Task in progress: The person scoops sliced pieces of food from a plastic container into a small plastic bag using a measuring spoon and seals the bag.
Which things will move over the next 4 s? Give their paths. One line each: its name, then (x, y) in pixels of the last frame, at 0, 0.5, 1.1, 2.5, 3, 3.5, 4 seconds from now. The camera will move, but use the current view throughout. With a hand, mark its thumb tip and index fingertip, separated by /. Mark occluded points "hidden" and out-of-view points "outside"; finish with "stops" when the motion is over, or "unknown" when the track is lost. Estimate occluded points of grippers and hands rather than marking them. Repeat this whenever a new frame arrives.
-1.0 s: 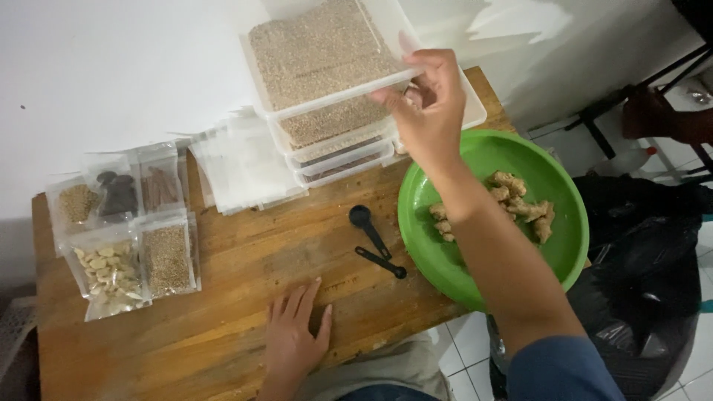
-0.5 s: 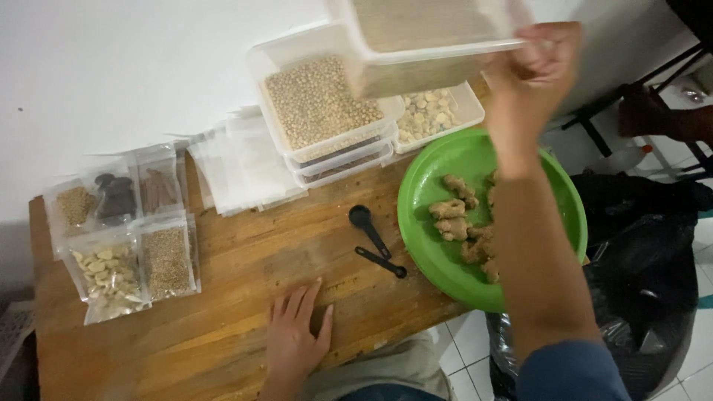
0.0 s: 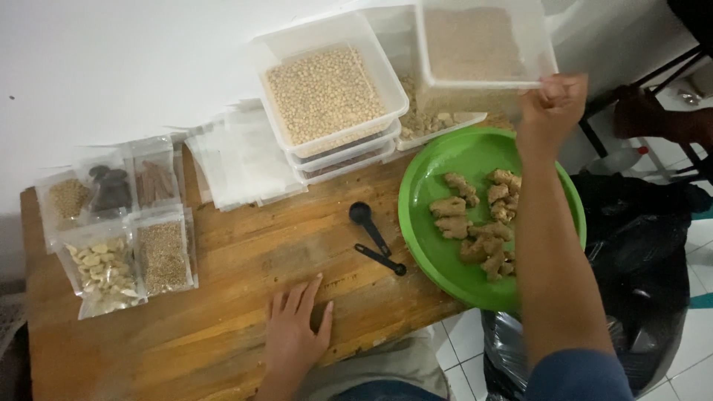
clear plastic container of fine brown grains: (479, 51) (431, 83) stops
clear plastic container of dark round nuts: (343, 149) (343, 149) (343, 149) (327, 110) (304, 119) (456, 9) (466, 24)
right hand: (529, 94)/(546, 89) (493, 106)/(530, 61) (372, 118)/(372, 128) (338, 155)/(329, 142) (337, 151)/(324, 165) (472, 24)/(480, 43) (504, 37)/(485, 38)

